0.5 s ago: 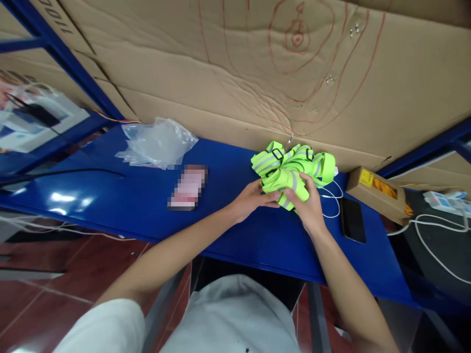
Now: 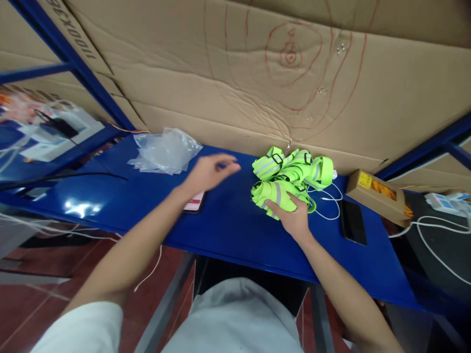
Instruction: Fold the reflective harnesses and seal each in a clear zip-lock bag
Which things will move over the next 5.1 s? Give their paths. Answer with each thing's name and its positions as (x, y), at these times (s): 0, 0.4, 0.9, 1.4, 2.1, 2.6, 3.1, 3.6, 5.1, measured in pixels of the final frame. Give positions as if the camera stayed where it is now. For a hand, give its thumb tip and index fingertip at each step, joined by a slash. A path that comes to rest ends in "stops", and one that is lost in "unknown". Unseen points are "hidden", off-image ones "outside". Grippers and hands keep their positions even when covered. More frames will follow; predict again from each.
neon yellow reflective harness: (274, 196) (264, 204) (317, 221) (304, 240) (290, 253) (277, 251) (272, 248) (265, 248) (267, 226)
clear zip-lock bag: hidden (174, 150) (261, 229) (247, 232) (237, 240) (236, 246) (235, 252) (251, 255) (265, 227)
left hand: (239, 167)/(235, 162) (200, 154)/(183, 129) (266, 258)/(277, 208) (282, 257)/(290, 214) (280, 280)/(284, 223) (274, 273)/(274, 232) (279, 258)/(282, 216) (285, 252)/(282, 205) (273, 205)/(276, 196)
right hand: (266, 201)/(271, 196) (258, 212)/(261, 202) (313, 220)/(316, 215) (303, 240)/(302, 232) (285, 255)/(288, 251) (278, 260)/(272, 243) (268, 244)/(272, 235) (274, 224)/(276, 227) (282, 211)/(279, 200)

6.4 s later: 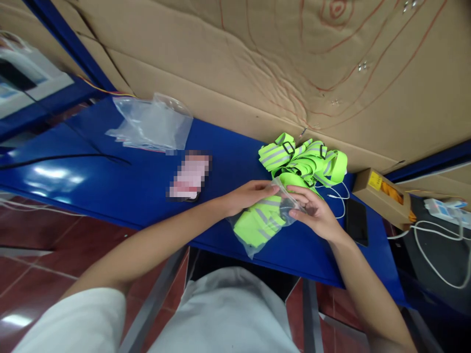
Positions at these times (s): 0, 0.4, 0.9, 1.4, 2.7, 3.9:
neon yellow reflective harness: (260, 222) (257, 227) (257, 222) (255, 215) (260, 215) (262, 231)
left hand: (283, 189)/(285, 194) (285, 196)/(284, 199) (281, 184)/(282, 195) (278, 179)/(278, 187) (272, 173)/(271, 188) (281, 192)/(277, 203)
right hand: (290, 214)/(287, 190) (286, 221)/(280, 209) (291, 212)/(285, 214) (290, 209)/(284, 208) (297, 202)/(300, 209) (289, 206)/(291, 213)

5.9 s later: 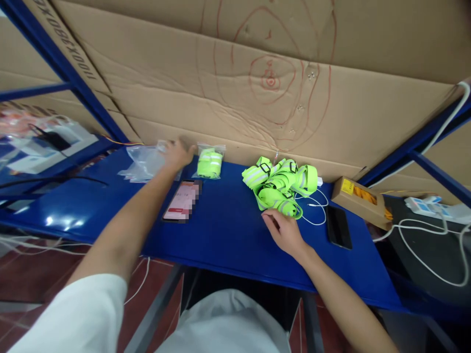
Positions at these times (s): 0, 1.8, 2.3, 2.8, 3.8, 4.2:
neon yellow reflective harness: (268, 176) (284, 160) (307, 166) (262, 195) (271, 210) (269, 217)
clear zip-lock bag: hidden (205, 190) (215, 191) stops
right hand: (265, 218)/(262, 218) (298, 120)/(287, 131) (324, 154)/(320, 167) (298, 197)/(282, 181) (281, 164)/(279, 165) (265, 177)/(260, 156)

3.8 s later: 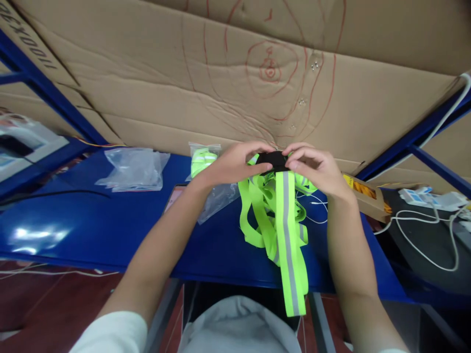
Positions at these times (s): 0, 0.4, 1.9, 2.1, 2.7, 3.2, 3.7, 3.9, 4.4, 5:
neon yellow reflective harness: (280, 216) (274, 222) (248, 184) (249, 189) (255, 184) (257, 171) (257, 176) (265, 159) (261, 179) (255, 183)
left hand: (271, 171)/(279, 148) (263, 177)/(263, 174) unknown
right hand: (290, 166)/(286, 166) (270, 179)/(263, 157) (461, 142)/(454, 137) (431, 144)/(412, 149) (443, 165)/(411, 147) outside/(435, 163) (457, 162)/(431, 162) outside/(443, 167) (454, 159)/(429, 156) (330, 146)/(329, 122)

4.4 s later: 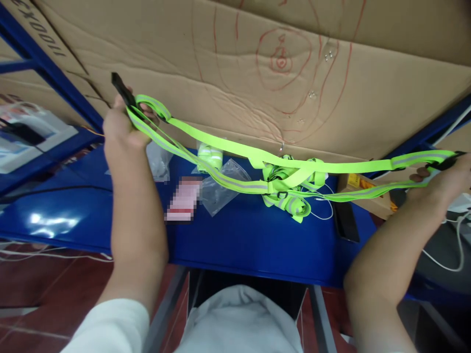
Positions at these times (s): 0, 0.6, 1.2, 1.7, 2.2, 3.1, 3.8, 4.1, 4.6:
neon yellow reflective harness: (269, 173) (264, 176) (267, 178) (264, 180) (266, 186) (276, 191) (290, 188) (286, 189) (290, 182)
left hand: (132, 92)/(130, 104) (266, 135)/(248, 115) (288, 155)/(275, 139) (287, 158)/(280, 142) (291, 158)/(289, 140) (290, 163)/(291, 148) (291, 180)/(298, 146) (296, 180)/(294, 145) (305, 160)/(308, 158)
right hand: (469, 158)/(443, 154) (342, 140)/(342, 116) (310, 152)/(303, 125) (307, 154)/(300, 129) (307, 154)/(302, 130) (291, 160)/(293, 152) unknown

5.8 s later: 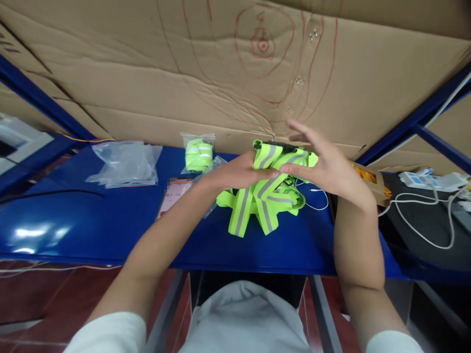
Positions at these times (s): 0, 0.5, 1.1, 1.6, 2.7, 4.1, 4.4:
neon yellow reflective harness: (266, 181) (274, 178) (266, 189) (281, 175) (287, 173) stops
left hand: (285, 175)/(286, 163) (290, 192)/(293, 178) (284, 187)/(285, 175) (294, 194)/(293, 191) (300, 206)/(302, 202) (297, 210)/(303, 195) (294, 206)/(300, 200)
right hand: (277, 169)/(279, 137) (284, 138)/(288, 142) (261, 170)/(266, 168) (291, 132)/(288, 140) (303, 133)/(295, 149) (278, 146)/(285, 148) (286, 143)/(285, 143)

